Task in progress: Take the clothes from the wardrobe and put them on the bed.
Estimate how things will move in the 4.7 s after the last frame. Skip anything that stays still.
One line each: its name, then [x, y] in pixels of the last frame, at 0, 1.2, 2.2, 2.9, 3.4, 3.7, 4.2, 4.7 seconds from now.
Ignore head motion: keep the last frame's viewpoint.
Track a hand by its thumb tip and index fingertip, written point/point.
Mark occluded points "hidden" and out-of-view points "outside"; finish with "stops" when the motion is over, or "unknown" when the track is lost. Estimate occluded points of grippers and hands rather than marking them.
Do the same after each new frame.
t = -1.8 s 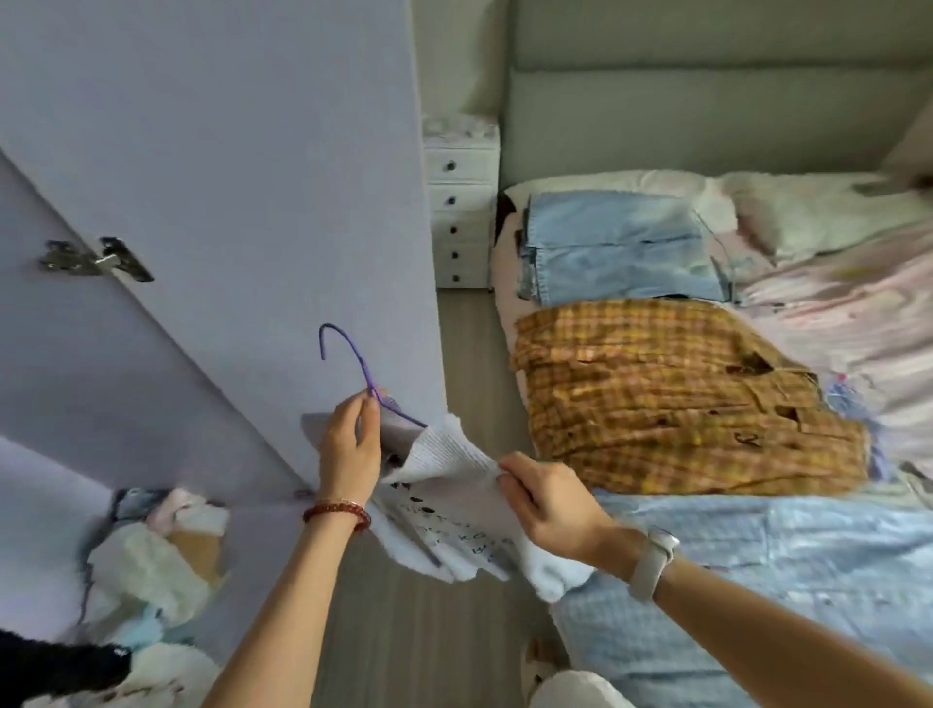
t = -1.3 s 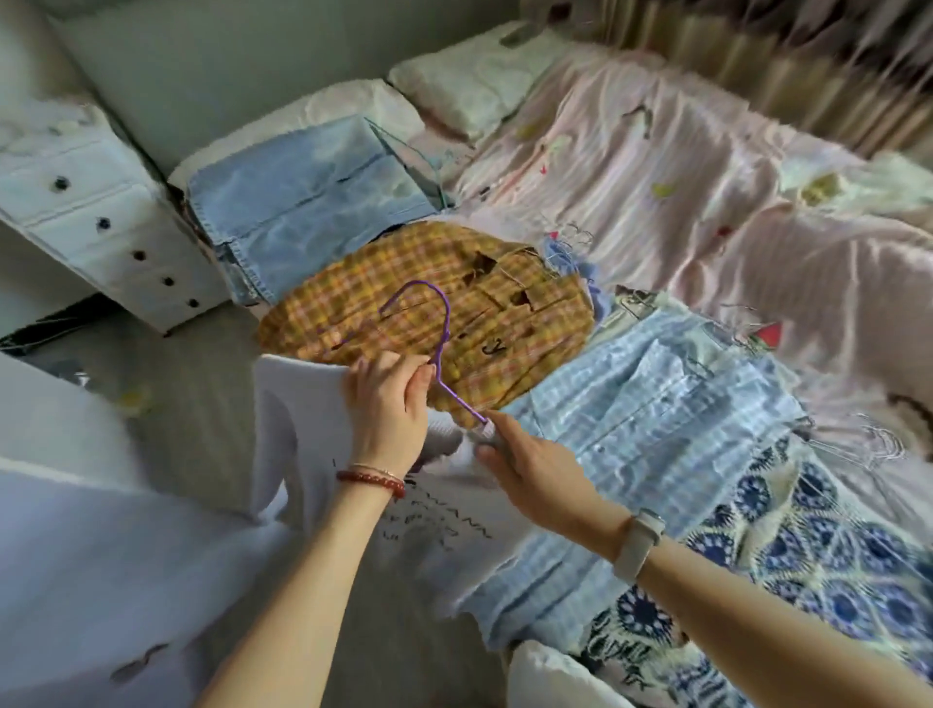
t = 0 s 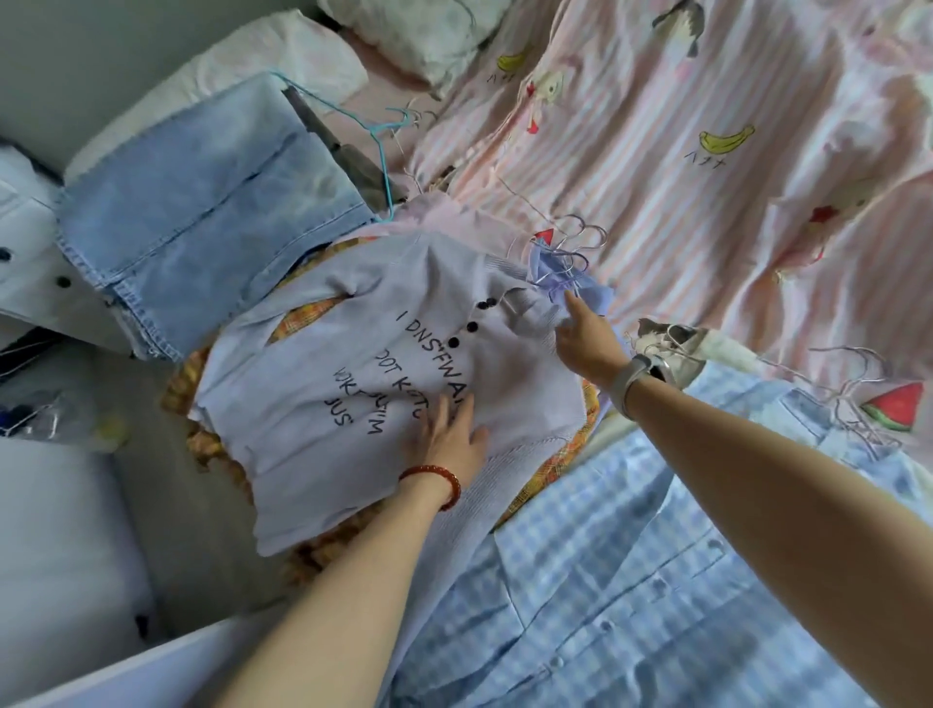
grey lettered knit top on purple hanger: [394, 380] [402, 360] stops

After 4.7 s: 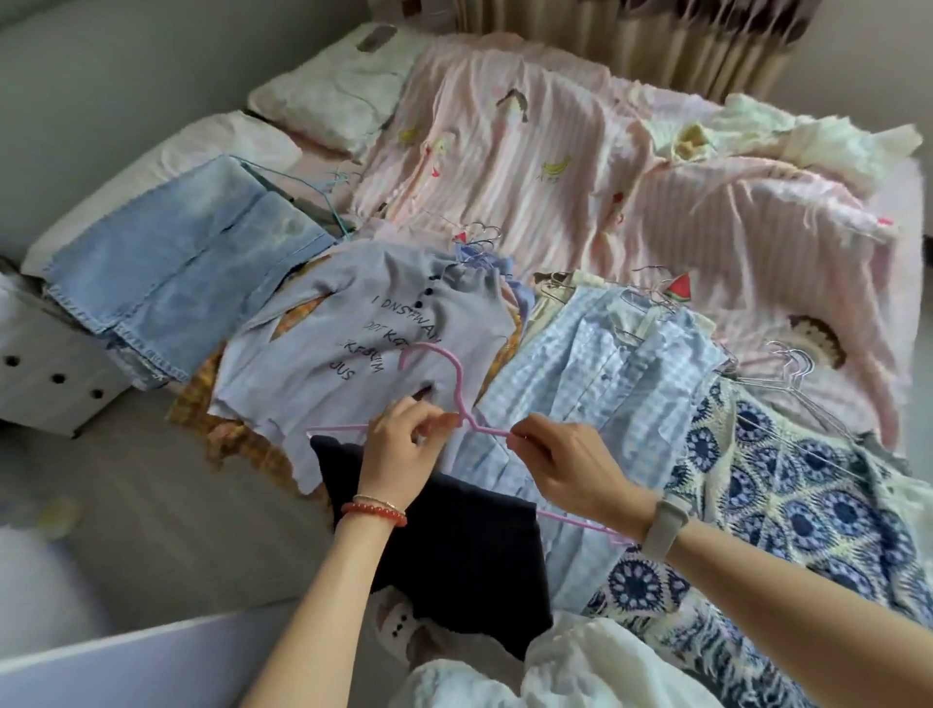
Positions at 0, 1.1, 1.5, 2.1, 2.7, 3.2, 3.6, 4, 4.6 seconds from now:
black shorts on pink hanger: [445, 540] [127, 477] [4, 314] [210, 308] [198, 322] stops
left hand: [459, 409]/[444, 429] outside outside [167, 235]/[152, 219] [88, 338]/[69, 329] outside unknown
right hand: [510, 430]/[511, 442] outside [45, 121]/[43, 135] [264, 187]/[274, 179] [133, 289]/[134, 281] outside outside unknown

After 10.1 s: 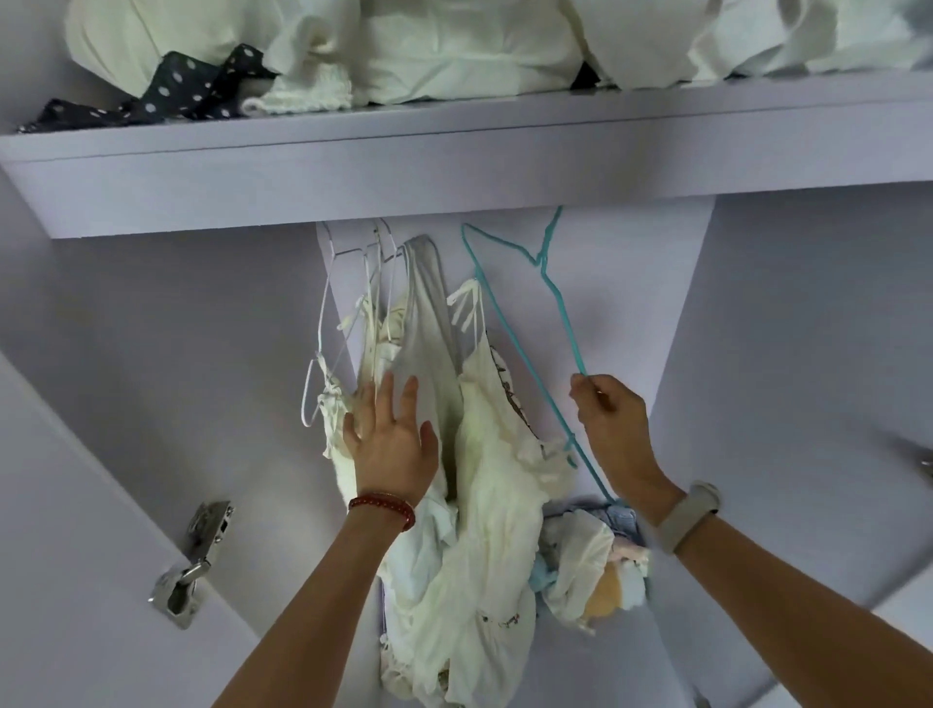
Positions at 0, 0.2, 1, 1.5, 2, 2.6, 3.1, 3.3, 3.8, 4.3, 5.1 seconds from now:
cream strap dress on teal hanger: [488, 511] [535, 565] hidden hidden hidden hidden hidden hidden hidden hidden hidden
left hand: [427, 418]/[409, 376] [491, 449]/[478, 407] unknown
right hand: [575, 376]/[576, 407] [679, 482]/[720, 533] unknown

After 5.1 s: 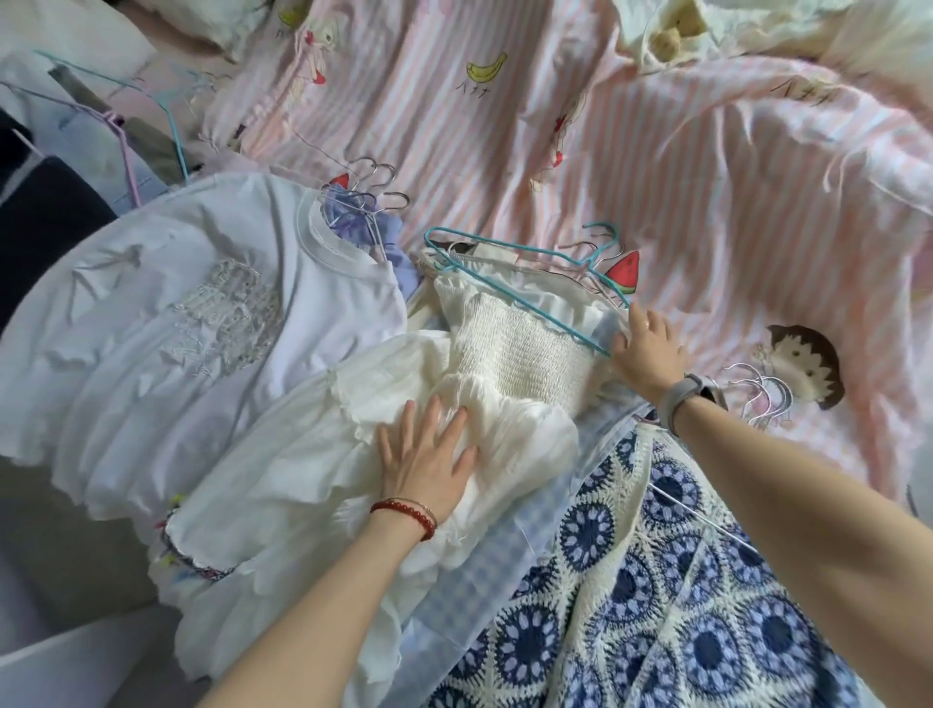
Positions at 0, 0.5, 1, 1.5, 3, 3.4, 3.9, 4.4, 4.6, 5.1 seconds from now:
cream strap dress on teal hanger: [415, 460] [421, 494] stops
left hand: [471, 440]/[460, 399] [51, 613]/[61, 557] unknown
right hand: [620, 334]/[631, 306] [220, 492]/[239, 428] outside unknown

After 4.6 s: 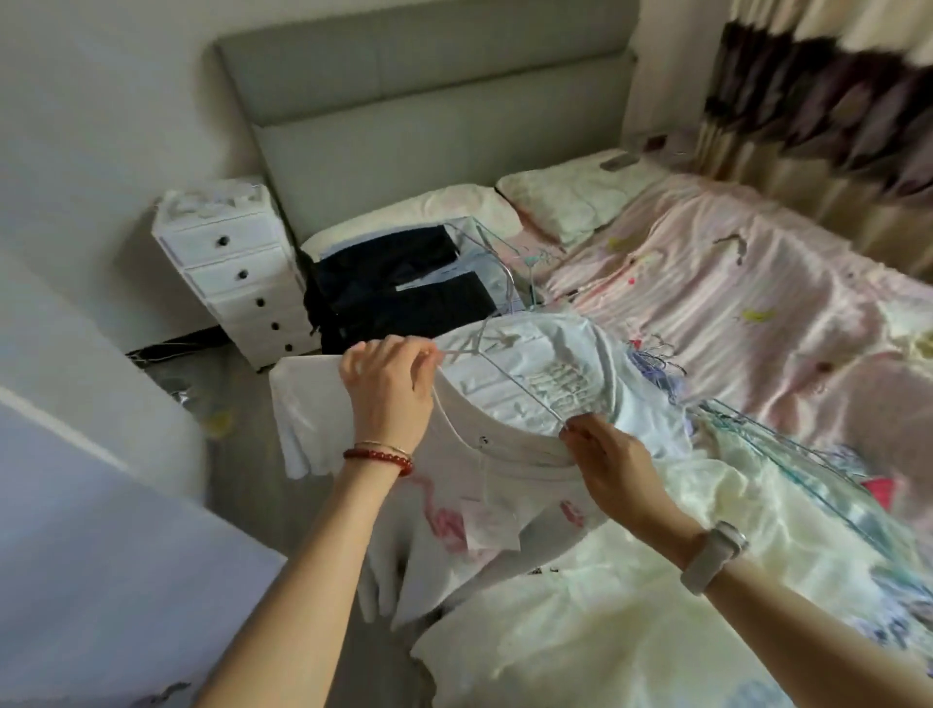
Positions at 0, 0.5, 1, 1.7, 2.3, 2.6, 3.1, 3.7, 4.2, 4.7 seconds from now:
pink paw-print T-shirt on hanger: [459, 496] [528, 341] [564, 420] [524, 412] stops
left hand: [426, 348]/[429, 356] [566, 283]/[555, 249] [606, 411]/[599, 384] [560, 373]/[558, 352] outside outside unknown
right hand: [565, 431]/[562, 434] [681, 278]/[669, 285] [695, 373]/[687, 383] [656, 361]/[652, 358] [165, 517]/[161, 506] outside unknown

